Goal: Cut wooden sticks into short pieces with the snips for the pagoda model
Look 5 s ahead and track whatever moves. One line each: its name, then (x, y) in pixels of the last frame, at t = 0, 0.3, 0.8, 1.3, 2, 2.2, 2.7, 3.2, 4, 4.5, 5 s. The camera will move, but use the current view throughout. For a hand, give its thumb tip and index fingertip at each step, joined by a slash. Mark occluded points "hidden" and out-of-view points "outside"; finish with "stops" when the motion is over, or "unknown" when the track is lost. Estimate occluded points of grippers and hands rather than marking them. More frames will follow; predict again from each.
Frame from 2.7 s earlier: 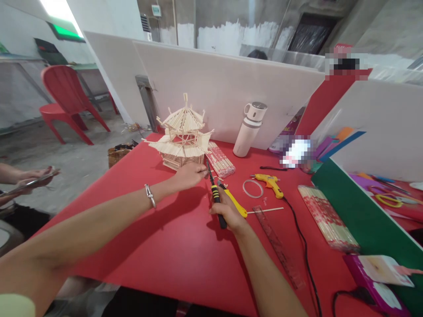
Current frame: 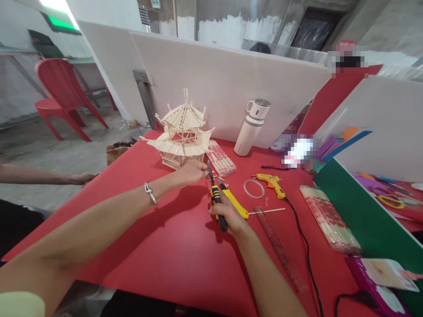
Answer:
right hand: (210, 210)/(212, 199) (210, 209)/(211, 199) (210, 209)/(213, 201) (212, 209)/(211, 201) (212, 210)/(212, 200) (212, 208)/(211, 201) (210, 207)/(213, 207) (212, 223)/(219, 214) (214, 218)/(211, 209) stops

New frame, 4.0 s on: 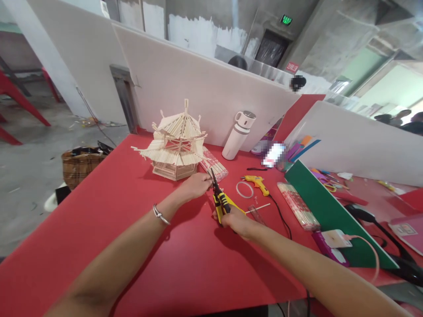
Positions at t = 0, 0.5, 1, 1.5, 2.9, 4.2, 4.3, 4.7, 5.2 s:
black and yellow snips: (221, 201) (220, 200) (218, 201) (218, 210) stops
thin wooden stick: (210, 180) (210, 180) (206, 181) hidden (207, 189) (202, 190) (201, 189) (202, 191) (206, 188)
left hand: (210, 182)/(208, 189) (211, 182)/(210, 189) (207, 182)/(205, 191) (210, 191)/(209, 193) (208, 190)/(206, 195) (204, 191)/(203, 199) (204, 191)/(202, 199) (203, 191)/(203, 199) (206, 189)/(207, 196)
right hand: (222, 224)/(217, 216) (222, 223)/(217, 213) (220, 225)/(215, 215) (217, 237)/(218, 228) (220, 237)/(218, 224) (221, 239)/(217, 228) (220, 237)/(216, 228) (217, 235)/(217, 227) (220, 235)/(216, 224)

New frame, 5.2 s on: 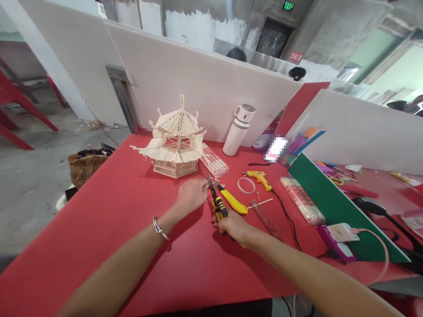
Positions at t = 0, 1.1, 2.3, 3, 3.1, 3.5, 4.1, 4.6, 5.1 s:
black and yellow snips: (218, 205) (219, 204) (215, 221) (214, 230) stops
yellow utility knife: (232, 200) (232, 200) (232, 200) (233, 200) (243, 202) (244, 193) (250, 200) stops
thin wooden stick: (206, 185) (210, 195) (192, 181) (198, 185) stops
left hand: (206, 186)/(207, 193) (211, 192)/(212, 198) (196, 180)/(198, 182) (198, 186)/(201, 187) (200, 187)/(203, 187) (201, 187)/(203, 188) (200, 186)/(203, 188) (199, 186)/(202, 187) (198, 184)/(200, 186)
right hand: (220, 230)/(217, 220) (220, 227)/(214, 213) (221, 235)/(225, 214) (238, 209)/(237, 198) (242, 209)/(243, 197) (244, 198)/(249, 192) (221, 178)/(225, 169) (225, 173)/(227, 164) (211, 176)/(211, 177)

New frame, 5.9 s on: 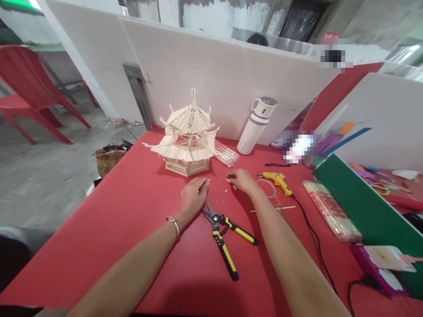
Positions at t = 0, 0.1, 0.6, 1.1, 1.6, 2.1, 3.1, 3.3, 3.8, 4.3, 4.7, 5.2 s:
thin wooden stick: (207, 182) (207, 182) (206, 180) (214, 176) (214, 175) (213, 175) (213, 175) (221, 180) (202, 183) (196, 179) stops
short wooden stick piece: (227, 179) (225, 179) (224, 179) (223, 177) (223, 176) (222, 175) (226, 172) (229, 169) (223, 174) (212, 177) stops
left hand: (207, 183)/(210, 184) (207, 182)/(210, 183) (206, 181)/(209, 181) (218, 177)/(219, 179) (218, 177)/(218, 179) (218, 177)/(217, 178) (217, 175)/(216, 177) (224, 179)/(224, 181) (207, 181)/(208, 184) (206, 177)/(205, 173) (207, 178)/(207, 181) (207, 177)/(206, 179)
right hand: (228, 180)/(225, 179) (226, 180)/(223, 179) (229, 181)/(225, 179) (224, 179)/(222, 178) (224, 178)/(223, 179) (223, 177)/(221, 177) (228, 174)/(227, 175) (231, 171)/(229, 172) (224, 175)/(223, 178) (214, 177)/(212, 179) (213, 177)/(210, 179) (211, 177)/(209, 176)

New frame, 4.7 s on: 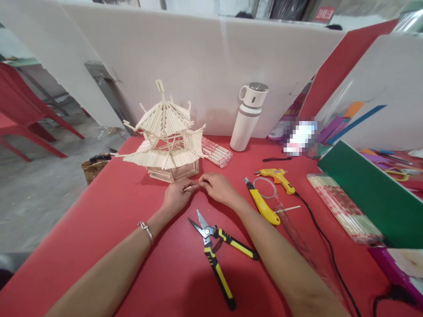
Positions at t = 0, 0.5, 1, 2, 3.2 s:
left hand: (196, 185)/(197, 187) (196, 184)/(196, 186) (196, 185)/(195, 188) (197, 186)/(197, 188) (189, 186)/(184, 182)

